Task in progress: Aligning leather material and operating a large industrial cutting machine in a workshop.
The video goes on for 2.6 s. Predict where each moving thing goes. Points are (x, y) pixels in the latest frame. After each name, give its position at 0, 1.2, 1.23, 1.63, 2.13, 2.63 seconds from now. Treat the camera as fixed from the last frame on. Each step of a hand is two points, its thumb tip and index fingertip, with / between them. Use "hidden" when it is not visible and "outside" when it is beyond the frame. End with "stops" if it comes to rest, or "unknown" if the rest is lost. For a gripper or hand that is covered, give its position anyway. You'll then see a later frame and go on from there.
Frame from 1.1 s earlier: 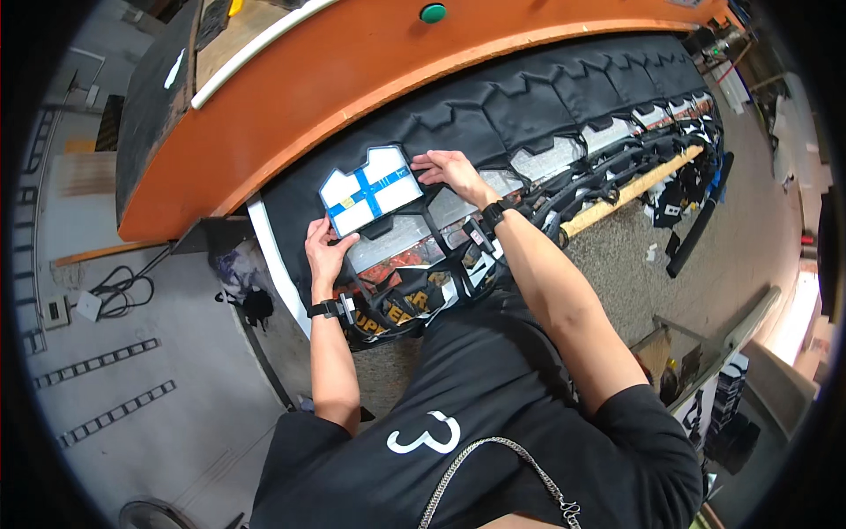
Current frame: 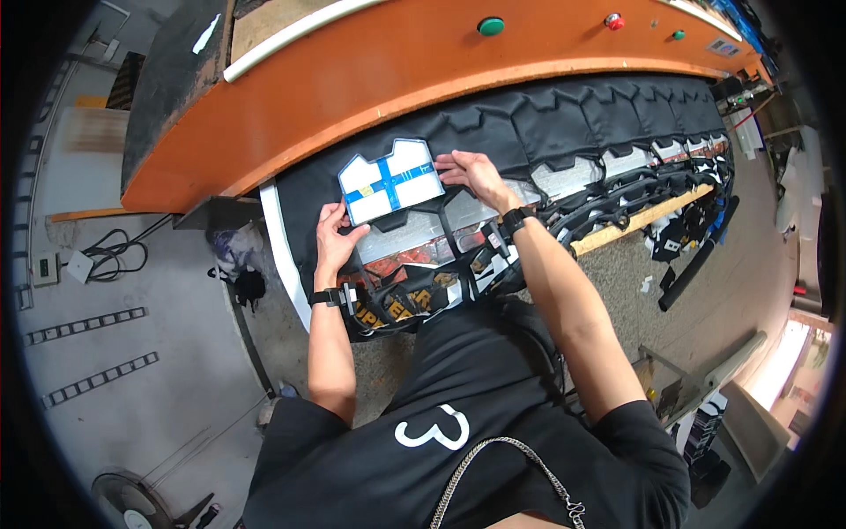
sliding cutting table with wooden handle bar: (542, 205) (542, 205) (542, 205) (542, 205) (542, 205) (588, 156)
left hand: (366, 231)/(352, 201) (410, 240)/(397, 226) (416, 236)/(404, 221) (527, 164)/(523, 150) (524, 134)/(525, 124) (536, 213)/(527, 172)
right hand: (455, 150)/(440, 160) (607, 144)/(597, 141) (615, 143)/(606, 138) (691, 129)/(688, 116) (687, 113)/(691, 103) (571, 196)/(573, 163)

